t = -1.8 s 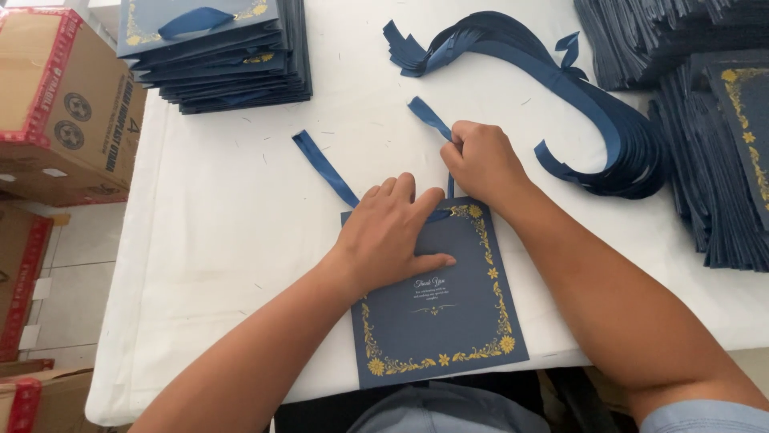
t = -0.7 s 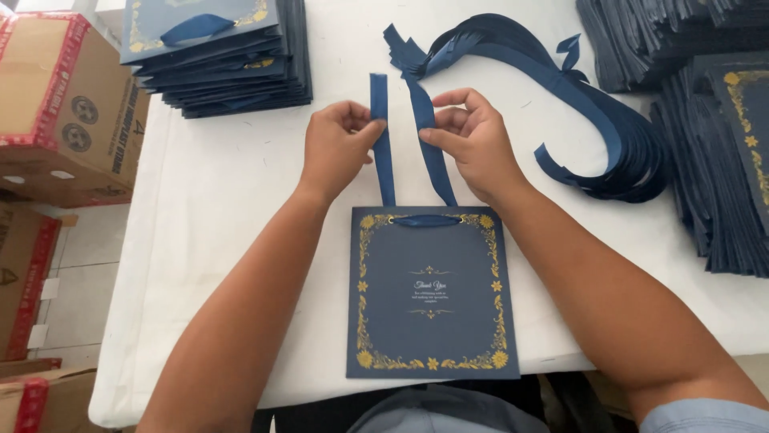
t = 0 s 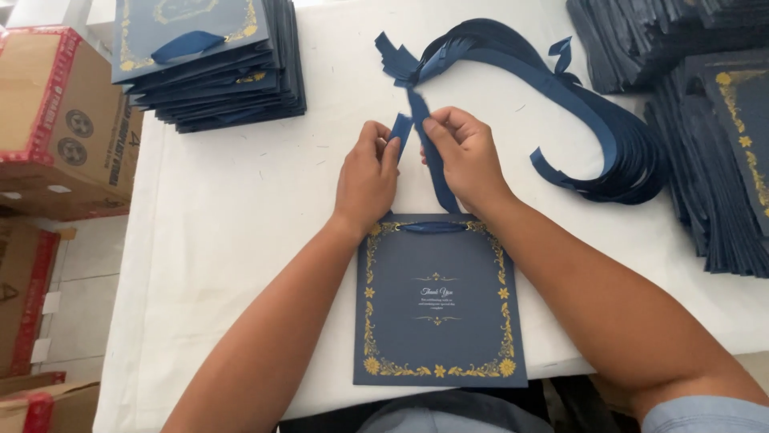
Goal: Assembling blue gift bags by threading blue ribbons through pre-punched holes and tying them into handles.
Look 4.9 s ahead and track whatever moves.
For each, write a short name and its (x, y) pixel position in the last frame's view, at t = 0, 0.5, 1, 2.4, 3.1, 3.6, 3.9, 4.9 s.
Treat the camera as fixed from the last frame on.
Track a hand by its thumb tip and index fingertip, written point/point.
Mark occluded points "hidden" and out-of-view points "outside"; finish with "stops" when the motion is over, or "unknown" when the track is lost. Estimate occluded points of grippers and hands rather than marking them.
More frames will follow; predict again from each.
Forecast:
blue satin ribbon: (431, 216) (418, 205) (410, 185) (399, 187) (397, 187) (404, 189) (405, 187) (394, 172)
left hand: (393, 139)/(393, 145) (396, 131)/(391, 136) (390, 128)/(389, 127) (400, 125)/(385, 126) (400, 126)/(388, 129) (390, 156)/(395, 139) (394, 159)/(396, 146) (376, 114)/(384, 121)
right hand: (427, 119)/(419, 131) (420, 131)/(410, 146) (411, 135)/(415, 136) (385, 146)/(387, 145) (388, 140)/(391, 147) (384, 155)/(390, 157) (384, 160)/(388, 162) (395, 149)/(400, 145)

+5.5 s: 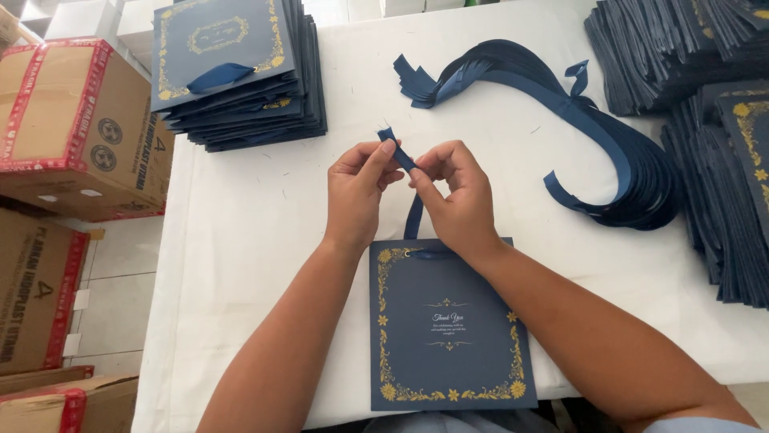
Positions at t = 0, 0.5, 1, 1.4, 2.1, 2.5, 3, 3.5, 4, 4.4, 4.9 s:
navy gift bag with gold floral border: (449, 321) (449, 321) (455, 260) (446, 269) stops
blue satin ribbon: (411, 186) (397, 174) (411, 168) (403, 186) (402, 174) (402, 177) (405, 180) (406, 188) (402, 187) (405, 183) (414, 182)
left hand: (389, 144)/(398, 146) (376, 143)/(382, 154) (388, 149)/(388, 165) (396, 178)/(393, 185) (395, 181)/(378, 102) (398, 179)/(389, 114) (393, 188)/(388, 118) (393, 185)/(372, 105) (394, 195)/(382, 118) (398, 175)/(373, 108) (402, 173)/(375, 121)
right hand: (414, 170)/(423, 168) (411, 188)/(391, 204) (414, 165)/(426, 178) (402, 179)/(397, 173) (403, 180)/(407, 190) (410, 184)/(405, 188) (407, 180)/(411, 187) (407, 180)/(413, 174) (408, 181)/(413, 177) (407, 175)/(412, 174) (406, 175)/(408, 169)

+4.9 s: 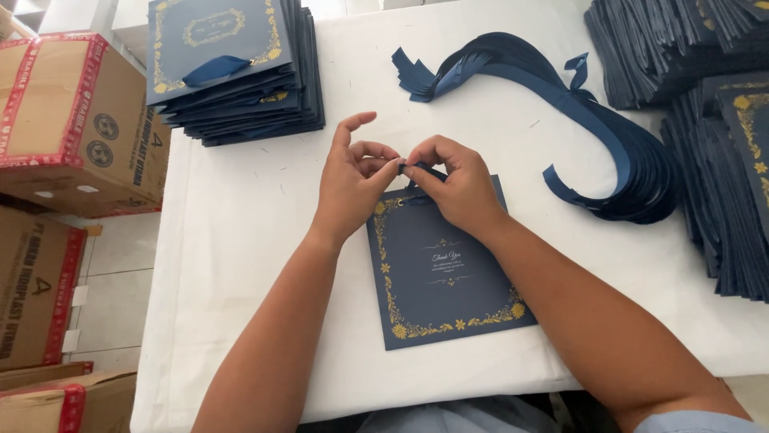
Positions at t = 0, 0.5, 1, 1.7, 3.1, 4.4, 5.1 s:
left hand: (400, 168)/(373, 115) (409, 170)/(385, 118) (402, 148)/(392, 118) (415, 163)/(414, 155) (404, 156)/(402, 150) (397, 156)/(402, 151) (399, 149)/(402, 139)
right hand: (404, 169)/(407, 164) (410, 168)/(414, 164) (419, 156)/(419, 156) (424, 161)/(422, 159) (416, 161)/(407, 169) (415, 163)/(411, 161) (409, 162)/(409, 164)

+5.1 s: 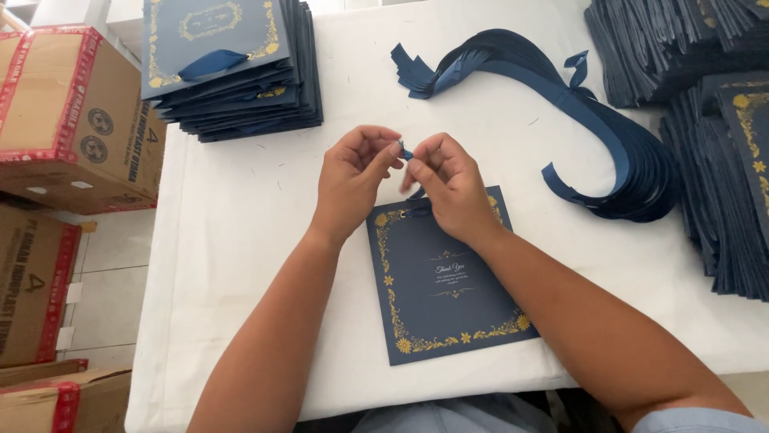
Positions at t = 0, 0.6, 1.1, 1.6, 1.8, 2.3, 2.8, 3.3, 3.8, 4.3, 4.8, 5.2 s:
blue satin ribbon: (411, 174) (418, 179) (424, 183) (416, 178) (420, 182) (419, 194) (418, 187) (417, 178) (419, 178) (415, 212) (413, 214) (406, 183)
left hand: (398, 146)/(402, 136) (409, 163)/(422, 186) (419, 165)/(424, 191) (406, 169)/(407, 195) (413, 171)/(419, 197) (411, 173)/(409, 202) (409, 172)/(409, 200) (415, 167)/(420, 182) (419, 165)/(421, 188) (427, 171)/(430, 185) (424, 167)/(429, 178) (412, 154)/(415, 142)
right hand: (408, 159)/(408, 161) (403, 175)/(417, 154) (413, 156)/(418, 166) (417, 170)/(415, 148) (414, 184)/(413, 158) (421, 182)/(426, 174) (423, 180)/(423, 168) (431, 149)/(428, 152) (424, 181)/(429, 136) (423, 173)/(426, 166) (427, 166)/(428, 160) (396, 189)/(406, 183)

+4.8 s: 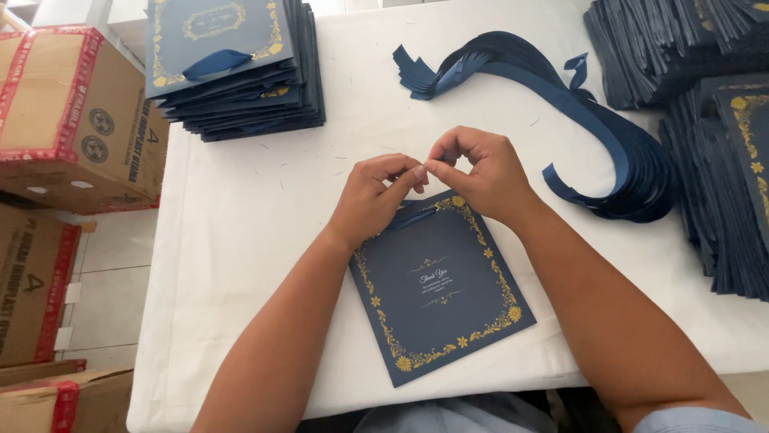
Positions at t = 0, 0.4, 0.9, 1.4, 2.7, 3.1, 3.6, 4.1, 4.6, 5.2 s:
navy gift bag with gold floral border: (435, 281) (435, 281) (440, 260) (440, 299) (487, 307) (446, 191) (445, 251) (423, 257) stops
blue satin ribbon: (416, 213) (409, 182) (419, 163) (456, 297) (485, 363) (436, 150) hidden hidden hidden hidden
blue satin ribbon: hidden hidden hidden hidden hidden hidden hidden hidden (587, 103) (618, 90)
left hand: (427, 167)/(432, 177) (416, 154)/(418, 142) (382, 232)/(378, 202) (444, 365)/(423, 371) (403, 354)/(407, 353) (370, 233)/(355, 209) (387, 222)/(344, 159) (441, 299)/(444, 232) (427, 306)/(429, 238) (426, 290)/(432, 235)
right hand: (430, 166)/(431, 159) (399, 188)/(408, 182) (462, 140)/(470, 141) (488, 305)/(480, 287) (611, 356)/(563, 165) (520, 248)/(513, 251) outside/(415, 333) (564, 121)/(592, 116) (588, 117)/(597, 113) (674, 53)/(668, 76)

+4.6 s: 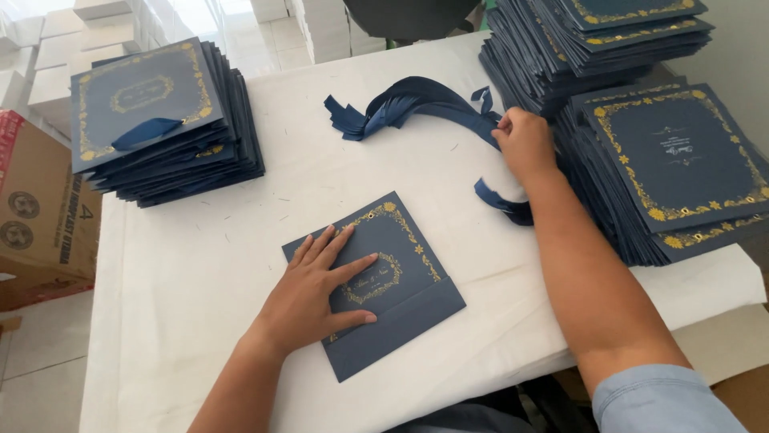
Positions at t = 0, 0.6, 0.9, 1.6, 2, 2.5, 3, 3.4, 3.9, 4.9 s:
blue satin ribbon: (493, 124) (508, 110) (498, 82) (425, 211) (431, 191) (432, 206) (429, 206) stops
left hand: (381, 324)/(374, 260) (378, 309)/(377, 256) (380, 299)/(367, 231) (327, 264)/(329, 270) (354, 270)/(360, 263) (332, 256)/(333, 246) (330, 259)/(333, 249) (333, 258)/(340, 254) (331, 257)/(333, 251) (329, 264)/(337, 258)
right hand: (496, 135)/(502, 131) (540, 77)/(541, 95) (519, 90)/(509, 87) (481, 180)/(483, 195) (325, 281)/(317, 242) (335, 257)/(330, 242) (348, 251)/(345, 246) (347, 252)/(347, 258) (344, 254)/(345, 256) (346, 260)/(343, 262)

